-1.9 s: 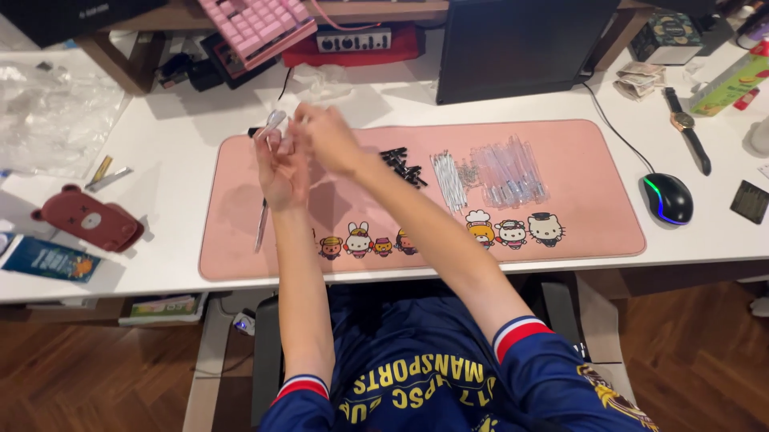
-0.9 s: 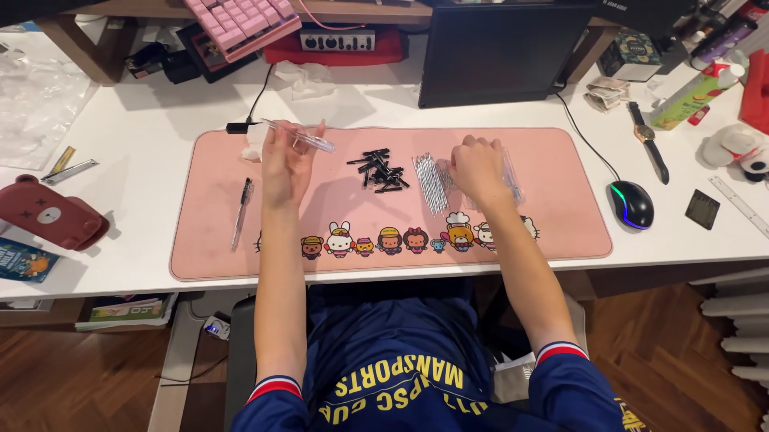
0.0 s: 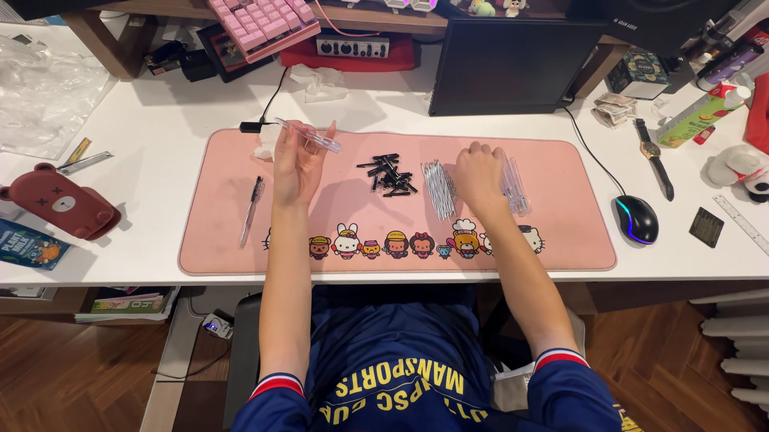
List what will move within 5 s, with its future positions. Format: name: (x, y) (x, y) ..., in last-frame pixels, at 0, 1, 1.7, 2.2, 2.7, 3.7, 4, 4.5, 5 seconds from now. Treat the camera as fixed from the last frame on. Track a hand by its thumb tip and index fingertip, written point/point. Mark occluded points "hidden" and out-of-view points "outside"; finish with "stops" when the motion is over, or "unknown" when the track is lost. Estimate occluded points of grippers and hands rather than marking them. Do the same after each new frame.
clear pen barrel: (309, 134) (372, 144) (378, 132) (384, 132) (398, 135) (419, 150) (403, 157) hidden hidden
small metal pen tip: hidden (411, 142) (416, 139) (419, 139) (429, 132) (427, 127) hidden hidden hidden
left hand: (291, 127)/(298, 127) (362, 127)/(372, 122) (359, 128)/(360, 124) (366, 130)/(366, 126) (383, 135)/(383, 135) (412, 174)/(408, 157) (402, 180)/(398, 165) (354, 212)/(352, 209) (366, 208)/(352, 207)
right hand: (465, 166)/(467, 164) (413, 144)/(411, 138) (421, 138)/(419, 137) (425, 135)/(423, 135) (435, 131)/(430, 130) (421, 136)/(428, 117) (411, 147)/(410, 128) (443, 190)/(452, 190) (454, 196)/(454, 194)

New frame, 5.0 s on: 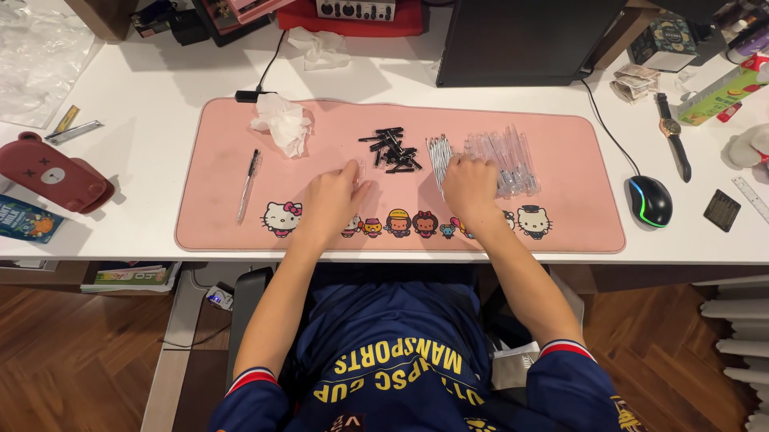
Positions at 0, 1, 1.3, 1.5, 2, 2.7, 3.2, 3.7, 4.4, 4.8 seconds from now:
crumpled white tissue: (281, 124) (335, 99) (382, 94) (387, 94) (386, 100) (373, 97) (405, 119) (419, 154) stops
thin white ink refill: hidden (397, 112) (383, 92) (393, 110) (388, 120) (382, 134) hidden hidden (419, 130) (425, 126)
left hand: (367, 186)/(352, 185) (328, 112)/(324, 100) (369, 93)/(379, 90) (372, 104)/(384, 97) (381, 112)/(384, 107) (373, 109)/(373, 100) (392, 129)/(397, 122) (404, 157)/(412, 150) (409, 157)/(418, 154) (412, 161)/(417, 161)
right hand: (459, 175)/(459, 172) (409, 138)/(409, 141) (396, 123)/(392, 129) (397, 125)/(393, 134) (389, 132)/(383, 146) (387, 138)/(383, 150) (444, 101)/(420, 105) (421, 118)/(420, 126) (427, 113)/(429, 120) (442, 103)/(435, 105)

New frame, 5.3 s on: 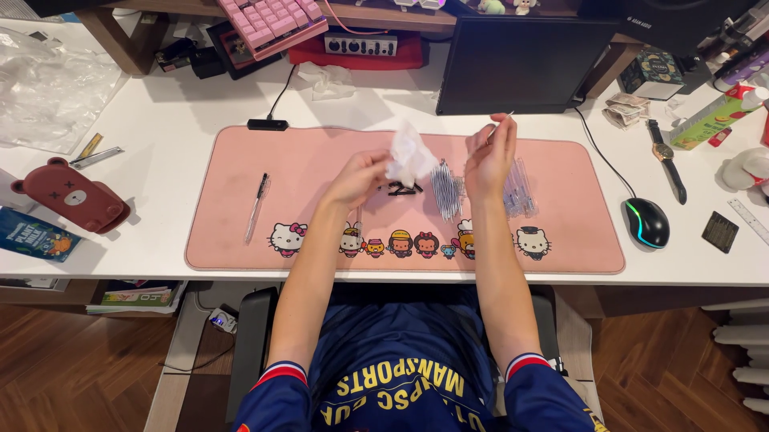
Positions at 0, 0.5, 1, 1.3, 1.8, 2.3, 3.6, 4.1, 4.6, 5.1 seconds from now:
clear pen barrel: (359, 213) (359, 213) (359, 213) (359, 213) (359, 213) (359, 213) (359, 213) (359, 213) (362, 197) (365, 181)
crumpled white tissue: (408, 155) (387, 127) (399, 131) (405, 134) (404, 135) (369, 127) (300, 123) (299, 130) stops
thin white ink refill: (497, 127) (415, 136) hidden hidden hidden hidden (450, 101) (457, 111) (454, 118) (453, 122)
left hand: (397, 166)/(404, 159) (381, 140)/(385, 131) (392, 144)/(396, 134) (395, 145)/(403, 138) (401, 144)/(401, 138) (366, 135)/(365, 124) (300, 135)/(286, 131) (321, 151)/(307, 155) (363, 198)/(352, 201) (368, 181)/(357, 192)
right hand: (506, 121)/(491, 118) (419, 151)/(405, 130) (407, 150)/(421, 147) (411, 144)/(425, 153) (406, 154)/(416, 157) (399, 156)/(398, 159) (440, 134)/(434, 125) (450, 132)/(444, 127) (451, 137)/(445, 128) (444, 134)/(446, 128)

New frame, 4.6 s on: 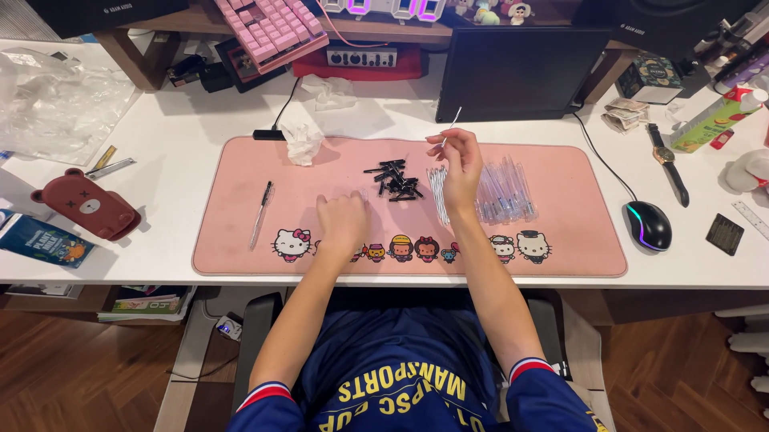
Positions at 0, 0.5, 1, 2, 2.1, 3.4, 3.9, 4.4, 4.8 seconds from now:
clear pen barrel: (363, 199) (364, 185) (382, 173) (384, 180) (383, 184) (385, 190) (388, 191) (385, 195) (385, 197)
thin white ink refill: (452, 125) (451, 128) (451, 125) (444, 143) (443, 144) (447, 147) (438, 151) (432, 153) (426, 159)
left hand: (366, 204)/(355, 207) (369, 187)/(359, 198) (391, 179)/(383, 159) (391, 168)/(396, 165) (392, 172)/(398, 168) (394, 176)/(400, 172) (398, 178)/(404, 177) stops
right hand: (449, 143)/(443, 134) (443, 140)/(444, 134) (447, 135)/(448, 129) (469, 125)/(459, 121) (469, 125)/(460, 121) (472, 127)/(465, 124) (469, 127)/(463, 125) (460, 130)/(456, 127) (445, 137)/(446, 129)

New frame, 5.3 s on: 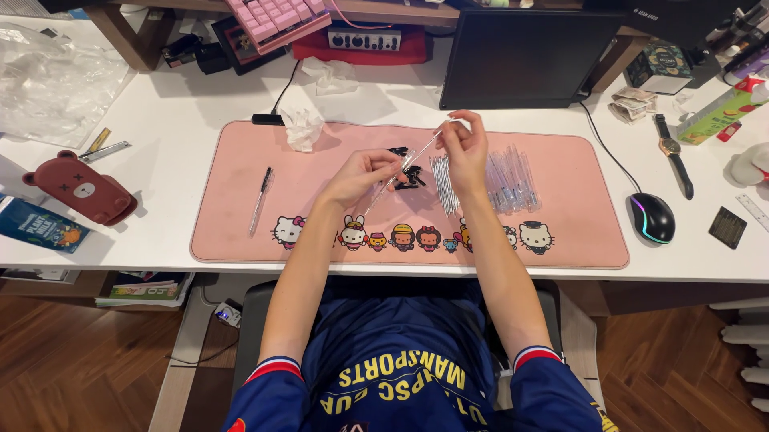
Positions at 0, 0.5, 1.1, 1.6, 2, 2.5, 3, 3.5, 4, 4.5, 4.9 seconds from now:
clear pen barrel: (386, 185) (390, 182) (387, 183) (390, 179) (389, 175) (388, 173) (388, 174) (389, 168) (389, 159) (392, 171) (389, 176)
thin white ink refill: (424, 148) (441, 137) (424, 147) (398, 170) (392, 172) (389, 173) (389, 174) (389, 171) (389, 163) (391, 174) hidden
left hand: (402, 168)/(408, 163) (402, 170)/(409, 167) (403, 170)/(409, 167) (401, 166)/(407, 162) (400, 163)/(406, 160) (397, 162)/(402, 157) (398, 162)/(403, 156) (394, 156)/(399, 147) (387, 146)/(391, 137) (399, 161)/(402, 150) (391, 183)/(393, 174)
right hand: (445, 124)/(453, 114) (472, 114)/(479, 108) (447, 124)/(454, 116) (418, 137)/(422, 132) (415, 139)/(413, 140) (416, 139)/(411, 143) (413, 142)/(408, 139) (413, 143)/(405, 129) (412, 145)/(402, 126) (412, 145)/(404, 129) (411, 175)/(402, 165)

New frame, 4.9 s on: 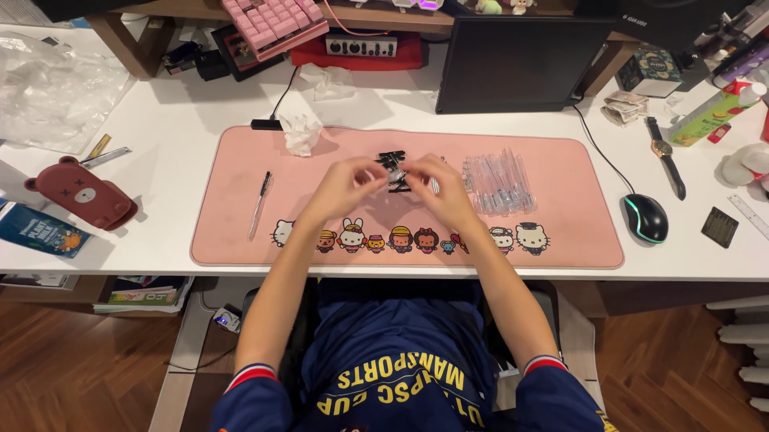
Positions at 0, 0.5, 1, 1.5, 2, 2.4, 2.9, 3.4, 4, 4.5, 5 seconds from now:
clear pen barrel: (387, 179) (371, 210) (369, 212) stops
crumpled white tissue: (300, 130) (300, 130) (300, 130) (300, 130) (300, 130) (301, 127) (377, 126) (384, 139) (379, 144) (380, 139) (375, 139)
black pen cap: hidden hidden hidden hidden (428, 159) (418, 160) (403, 127) (396, 132) (387, 138) hidden hidden
left hand: (389, 186)/(391, 178) (379, 213)/(380, 209) (378, 219)/(378, 211) (377, 221)/(375, 206) (328, 169)/(323, 162) (309, 150)/(299, 129) (381, 130)/(379, 129) (393, 144)/(388, 142) (393, 146)/(388, 148) (388, 140)/(386, 140) (385, 140)/(381, 141)
right hand: (408, 178)/(400, 168) (453, 173)/(452, 170) (424, 185)/(427, 180) (423, 188)/(429, 185) (438, 174)/(445, 171) (424, 178)/(433, 166) (406, 143)/(409, 135) (399, 155)/(399, 148) (404, 151)/(404, 147) (400, 154)/(397, 152) (397, 156)/(396, 153)

